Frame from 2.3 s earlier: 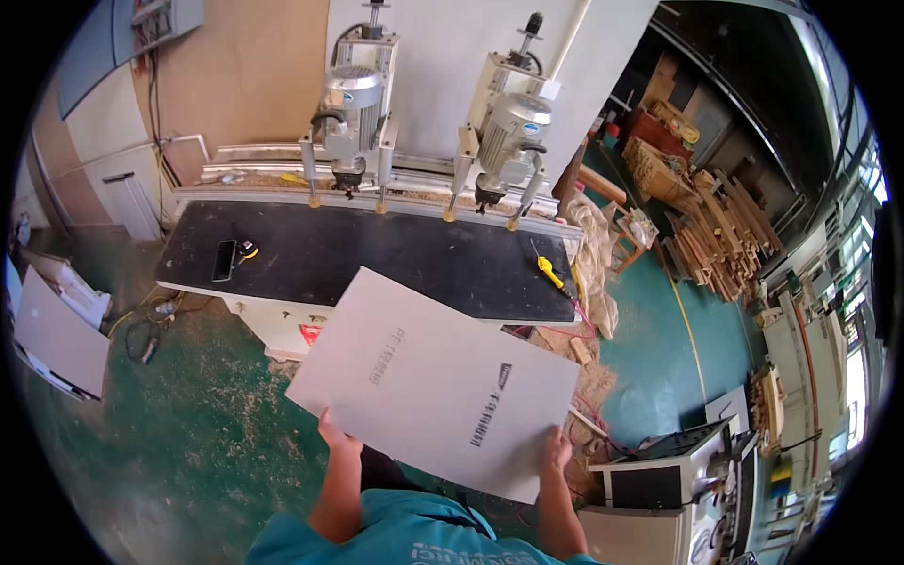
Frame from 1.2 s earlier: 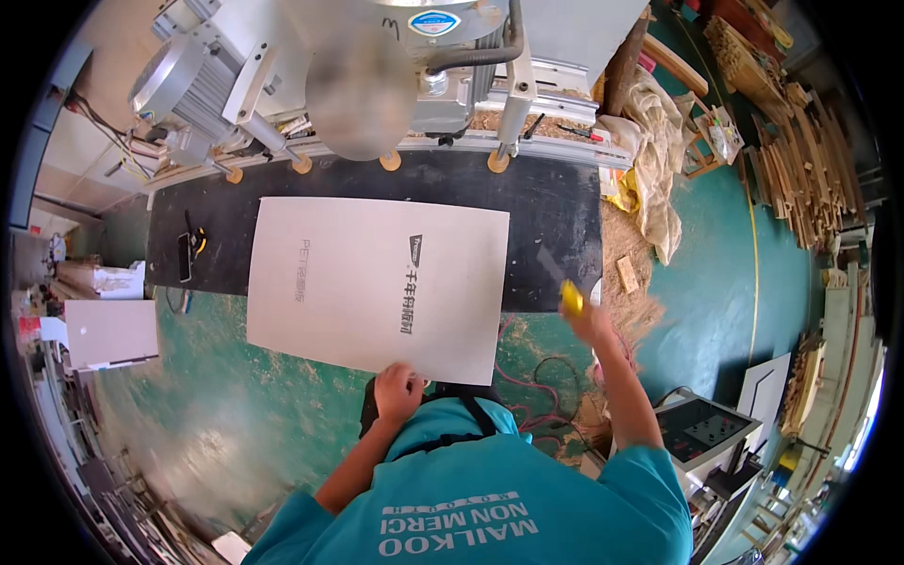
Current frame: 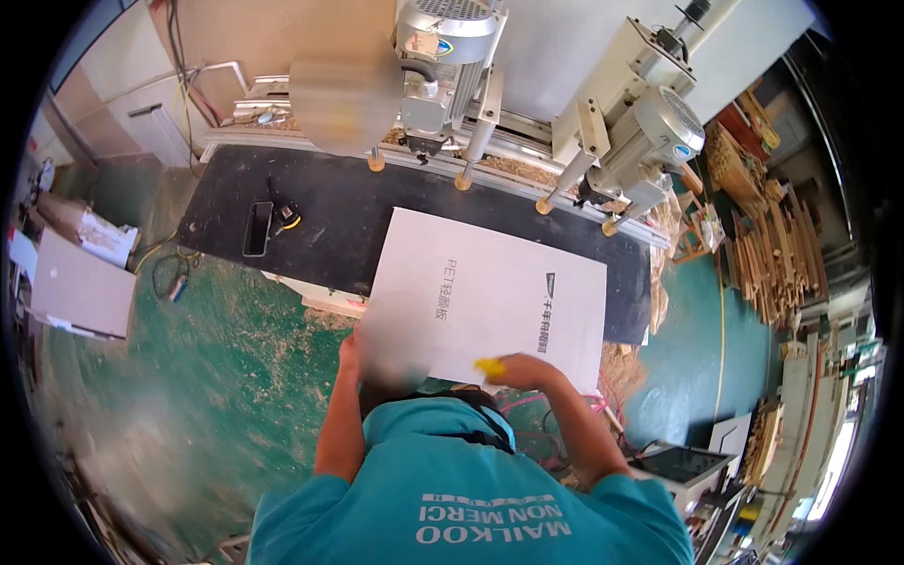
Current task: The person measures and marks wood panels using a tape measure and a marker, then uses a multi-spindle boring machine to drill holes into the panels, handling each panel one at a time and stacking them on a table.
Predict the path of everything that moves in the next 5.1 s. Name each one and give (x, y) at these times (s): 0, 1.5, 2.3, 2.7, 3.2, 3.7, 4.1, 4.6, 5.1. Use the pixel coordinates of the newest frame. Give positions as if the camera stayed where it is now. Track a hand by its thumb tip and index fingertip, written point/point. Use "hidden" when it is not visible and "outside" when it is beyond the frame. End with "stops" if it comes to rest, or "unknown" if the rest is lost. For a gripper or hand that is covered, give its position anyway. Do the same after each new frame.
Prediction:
yellow air blow gun with pink hose: (490, 369) (463, 380) (362, 322) (395, 331) (408, 333) (356, 326) (234, 316) (258, 323) (262, 330)
small metal scraper blade: hidden hidden (659, 183) (596, 279) (573, 266) (548, 254) hidden hidden hidden
left hand: (358, 325)/(364, 336) (468, 394)/(464, 389) (375, 329)/(374, 334) (404, 340)/(392, 340) (420, 342)/(405, 341) (369, 335)/(356, 337) (249, 320)/(248, 326) (269, 326)/(265, 332) (276, 333)/(273, 337)
right hand: (486, 381)/(484, 364) (650, 327)/(650, 321) (643, 192)/(649, 196) (594, 282)/(592, 286) (595, 267)/(595, 267) (552, 256)/(554, 256) (354, 221)/(355, 220) (388, 224)/(388, 221) (397, 223)/(400, 220)

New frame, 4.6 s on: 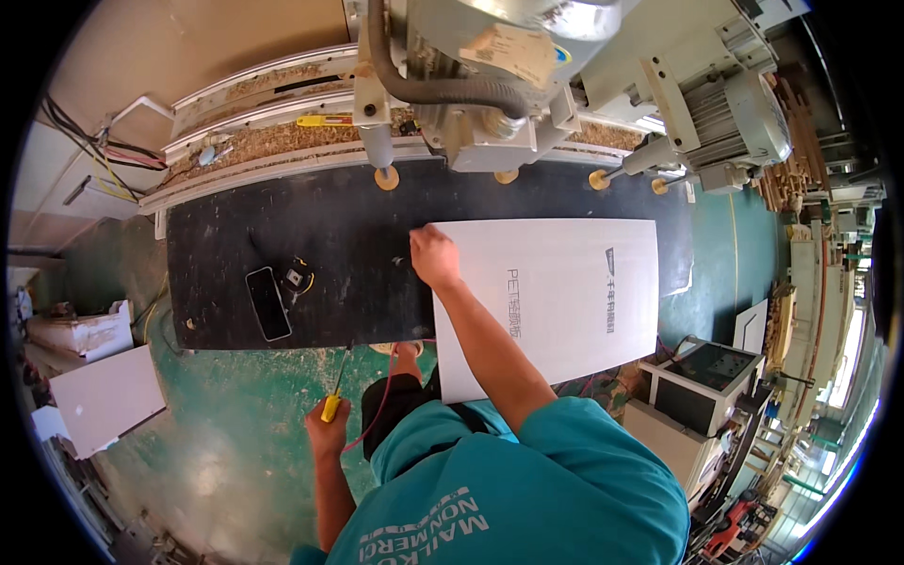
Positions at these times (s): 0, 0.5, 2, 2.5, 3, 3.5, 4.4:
yellow air blow gun with pink hose: (331, 408) (339, 415) (379, 474) (349, 462) (375, 427) (454, 384) (561, 369)
small metal scraper blade: hidden hidden hidden (467, 297) (539, 325) (543, 314) (636, 214)
left hand: (342, 403)/(338, 407) (354, 408)/(350, 410) (398, 471)/(397, 466) (364, 463)/(358, 466) (381, 429)/(371, 429) (468, 386)/(462, 391) (573, 362)/(563, 370)
right hand: (424, 233)/(423, 230) (434, 228)/(435, 222) (430, 260)/(431, 257) (471, 324)/(471, 320) (530, 344)/(535, 336) (553, 324)/(551, 318) (646, 228)/(643, 225)

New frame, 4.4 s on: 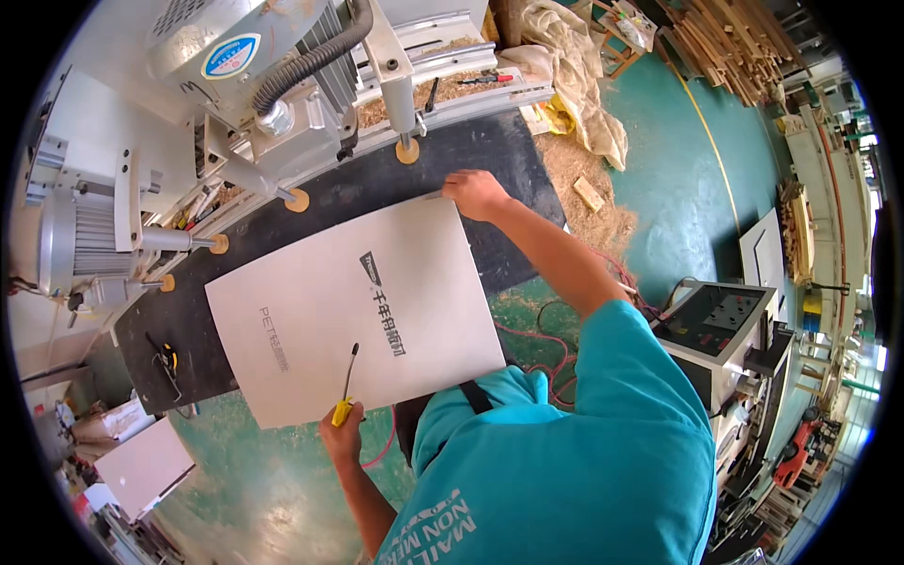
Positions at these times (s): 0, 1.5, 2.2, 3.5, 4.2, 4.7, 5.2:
yellow air blow gun with pink hose: (342, 412) (339, 463) (257, 442) (234, 450) (208, 466) (221, 459) (213, 443)
small metal scraper blade: (435, 195) (489, 334) (493, 342) (425, 369) (342, 385) (225, 358) (73, 288)
left hand: (354, 404)/(353, 412) (354, 465)/(345, 461) (272, 449)/(265, 452) (246, 459)/(241, 460) (215, 469)/(213, 468) (221, 460)/(218, 459) (219, 446)/(223, 449)
right hand: (459, 206)/(454, 203) (499, 349)/(497, 347) (498, 360)/(496, 355) (430, 385)/(431, 382) (337, 399)/(339, 389) (271, 415)/(267, 407) (90, 307)/(83, 303)

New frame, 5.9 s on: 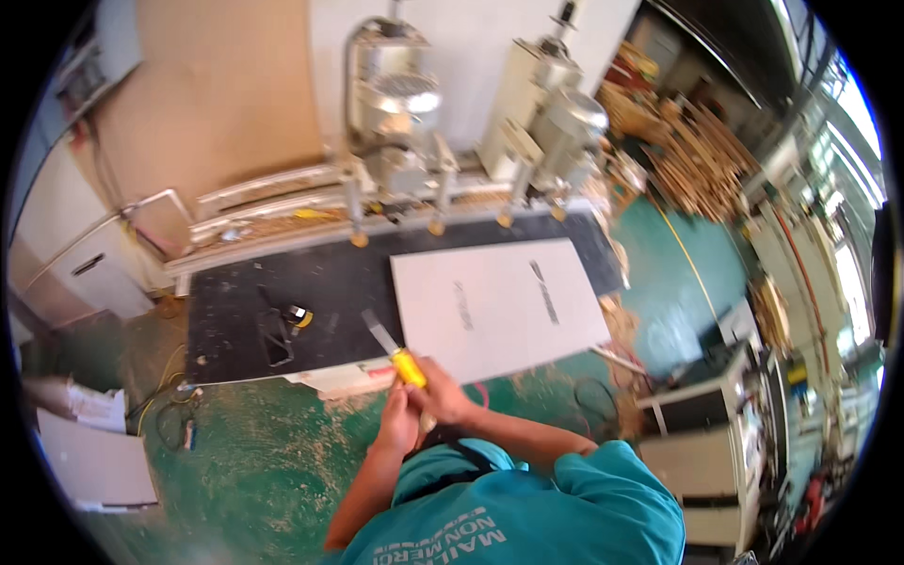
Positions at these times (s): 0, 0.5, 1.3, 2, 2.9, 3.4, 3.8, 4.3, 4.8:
white rectangular wood panel with printed film: (500, 308) (501, 307) (536, 234) (535, 225) (480, 310) (479, 302) (488, 309) stops
yellow air blow gun with pink hose: (407, 369) (622, 389) (678, 316) (635, 348) (615, 336) (571, 343) (522, 342) (342, 360) (397, 358)
left hand: (396, 391)/(403, 363) (481, 377)/(484, 345) (544, 215)/(529, 203) (559, 193)/(537, 190) (483, 277)/(474, 265) (384, 383)/(374, 393) (377, 396)/(378, 404) (361, 354)/(358, 345) (413, 362)/(411, 360)
right hand: (410, 389)/(407, 351) (628, 393)/(621, 395) (681, 318)/(673, 314) (632, 339)/(628, 341) (607, 331)/(602, 335) (574, 352)/(580, 355) (522, 350)/(524, 342) (368, 248)/(363, 217) (444, 190)/(443, 184)

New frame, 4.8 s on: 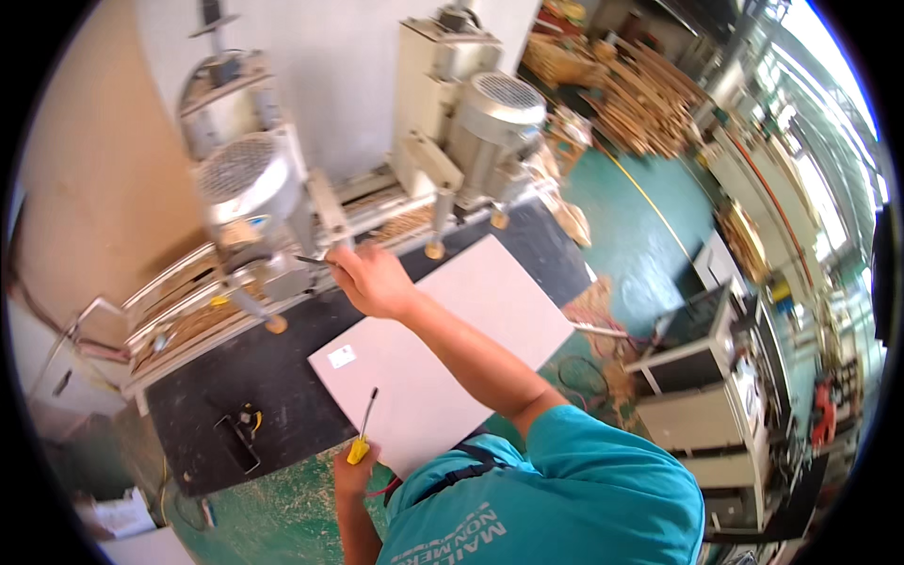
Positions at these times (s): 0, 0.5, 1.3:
yellow air blow gun with pink hose: (357, 451) (397, 453) (338, 514)
small metal scraper blade: (312, 260) (495, 256) hidden
left hand: (374, 452)/(372, 447) (408, 448)/(405, 450) (349, 506)/(345, 502)
right hand: (346, 273)/(343, 265) (501, 264)/(503, 261) (351, 354)/(349, 351)

